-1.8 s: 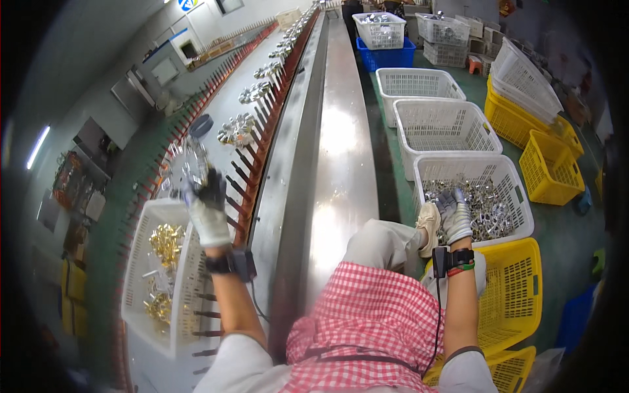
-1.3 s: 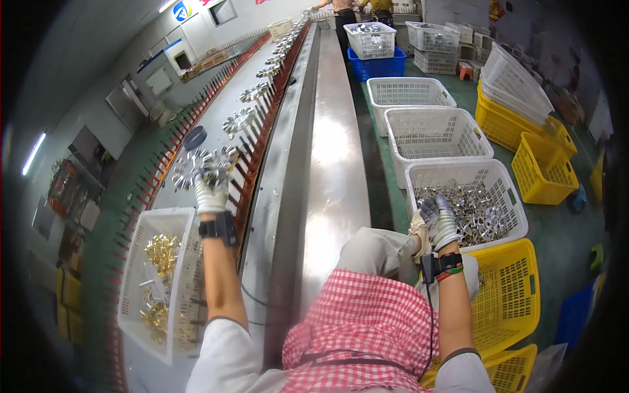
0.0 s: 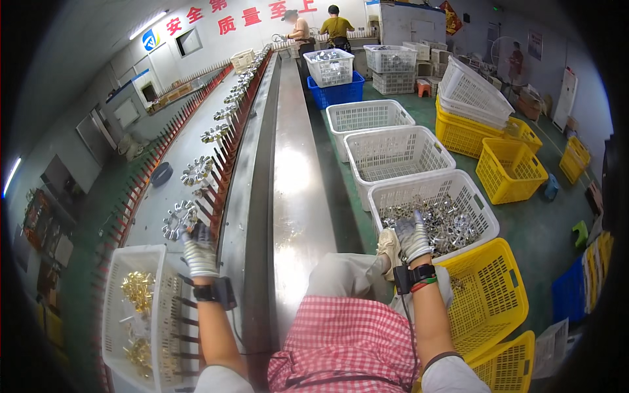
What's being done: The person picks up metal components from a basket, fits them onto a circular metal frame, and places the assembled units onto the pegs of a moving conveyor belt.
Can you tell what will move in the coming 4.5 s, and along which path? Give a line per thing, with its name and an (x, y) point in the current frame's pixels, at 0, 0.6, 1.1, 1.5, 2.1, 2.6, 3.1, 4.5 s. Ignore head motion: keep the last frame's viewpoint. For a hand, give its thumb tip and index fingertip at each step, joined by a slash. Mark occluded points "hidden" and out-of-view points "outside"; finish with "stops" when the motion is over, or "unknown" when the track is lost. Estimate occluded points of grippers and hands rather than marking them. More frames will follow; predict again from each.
bunch of silver ring frames: (180, 220) (158, 207) (143, 194) (358, 254) hidden hidden hidden hidden
bunch of silver ring frames: hidden (197, 163) (197, 163) (197, 163) (183, 213) (161, 203) (171, 220) hidden
bunch of silver ring frames: hidden hidden hidden hidden hidden (200, 156) (200, 156) (177, 239)
left hand: (185, 227)/(193, 222) (161, 220)/(167, 216) (149, 221)/(154, 204) (347, 255)/(344, 246) (177, 224)/(185, 219) (160, 216)/(162, 210) (160, 222)/(167, 215) (179, 255)/(193, 247)
right hand: (423, 212)/(404, 216) (414, 212)/(399, 215) (398, 213)/(389, 216) (365, 243)/(353, 237) (430, 210)/(414, 211) (417, 211)/(403, 212) (409, 210)/(400, 216) (424, 215)/(409, 212)

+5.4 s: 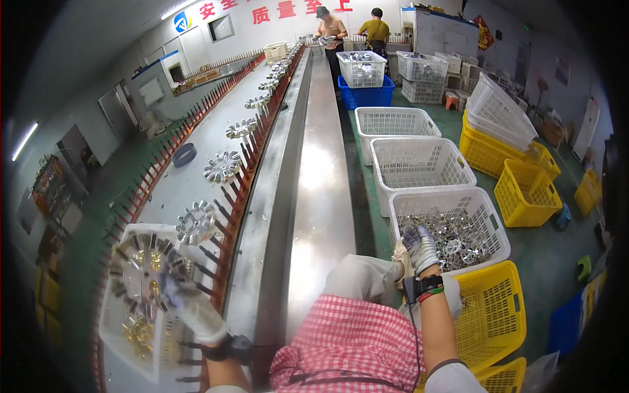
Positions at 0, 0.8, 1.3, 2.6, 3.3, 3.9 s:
bunch of silver ring frames: (147, 271) (155, 280) (131, 327) hidden hidden hidden
silver ring frame with clips: (223, 166) (223, 166) (223, 166) (130, 302) (143, 250) (143, 233)
silver ring frame with clips: hidden hidden (233, 133) (233, 133) (197, 190) (200, 193)
left hand: (177, 289)/(170, 267) (169, 295)/(159, 288) (132, 344)/(127, 323) (146, 324)/(152, 306) (146, 264)/(146, 247) (161, 260)/(159, 233)
right hand: (423, 226)/(416, 228) (392, 232)/(386, 231) (160, 330)/(152, 301) (287, 248)/(280, 247) (212, 198)/(211, 195) (230, 207)/(219, 197)

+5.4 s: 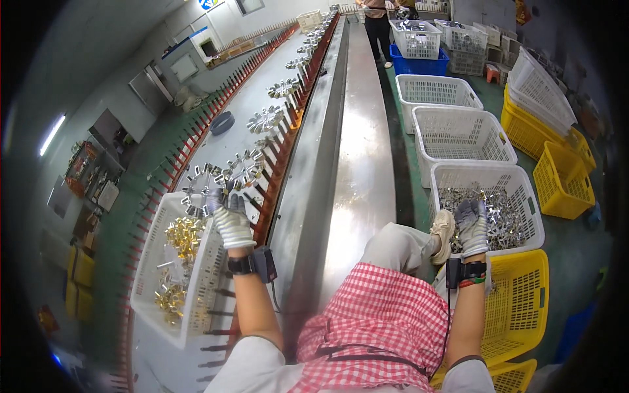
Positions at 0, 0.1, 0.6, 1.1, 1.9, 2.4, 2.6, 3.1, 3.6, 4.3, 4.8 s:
bunch of silver ring frames: (216, 184) (221, 186) (315, 198) (475, 207) hidden hidden hidden hidden hidden hidden hidden
bunch of silver ring frames: (265, 120) (265, 120) (265, 120) (265, 120) (222, 159) (255, 134) (424, 234) hidden hidden hidden hidden
bunch of silver ring frames: hidden hidden hidden hidden hidden hidden (459, 135) (459, 135) (365, 136) (286, 99) (457, 130)
left hand: (218, 195)/(219, 187) (217, 187)/(223, 181) (303, 211)/(309, 208) (290, 190)/(299, 182) (218, 165)/(230, 163) (246, 166)/(238, 144) (393, 222)/(389, 218) (247, 161)/(262, 160) (236, 181)/(242, 173) (234, 139)/(242, 137) (322, 179)/(323, 175)
right hand: (483, 202)/(474, 203) (481, 202)/(473, 203) (433, 215)/(410, 206) (496, 205)/(485, 202) (498, 202)/(485, 199) (437, 201)/(426, 193) (428, 225)/(409, 225) (479, 204)/(463, 201) (468, 207)/(460, 207) (471, 210)/(463, 210) (443, 221)/(426, 212)

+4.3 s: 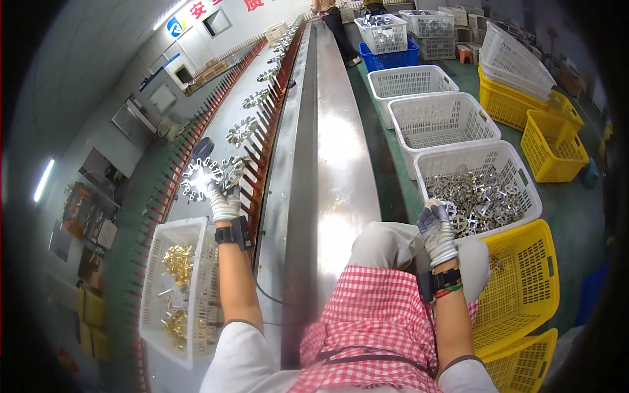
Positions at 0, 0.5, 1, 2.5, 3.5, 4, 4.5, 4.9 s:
bunch of silver ring frames: (208, 178) (335, 185) hidden hidden hidden hidden hidden hidden
bunch of silver ring frames: (242, 131) (242, 131) (242, 131) (228, 155) hidden hidden hidden hidden
bunch of silver ring frames: hidden hidden hidden hidden hidden (198, 173) (226, 169) (206, 171)
left hand: (209, 177)/(217, 173) (281, 209)/(285, 203) (313, 199)/(311, 187) (218, 181)/(227, 164) (306, 164)/(310, 163) (214, 183)/(225, 184) (218, 168)/(232, 161) (207, 178)/(216, 171)
right hand: (443, 207)/(436, 208) (409, 225)/(394, 218) (475, 201)/(454, 196) (427, 211)/(415, 209) (461, 204)/(447, 193) (457, 204)/(454, 210) (458, 206)/(449, 204) (448, 207)/(440, 207)

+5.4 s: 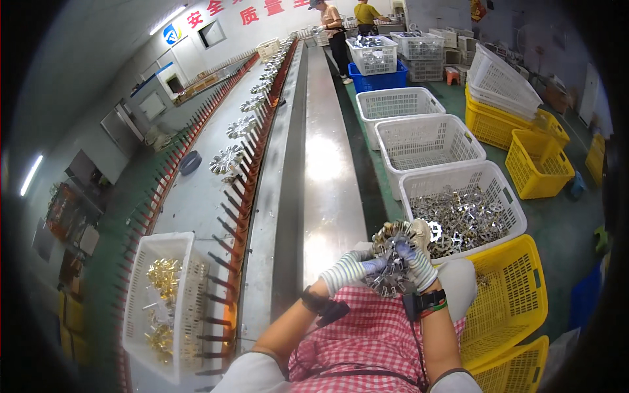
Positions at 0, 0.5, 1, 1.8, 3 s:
bunch of silver ring frames: (227, 159) (227, 159) (217, 215) (211, 198) hidden
left hand: (383, 262)/(383, 258) (230, 201)/(241, 200) (202, 221)/(211, 221) (187, 204)/(187, 198) (220, 202)/(225, 191)
right hand: (401, 243)/(393, 231) (460, 225)/(443, 222) (442, 226)/(432, 226) (424, 225)/(418, 225) (453, 210)/(444, 209)

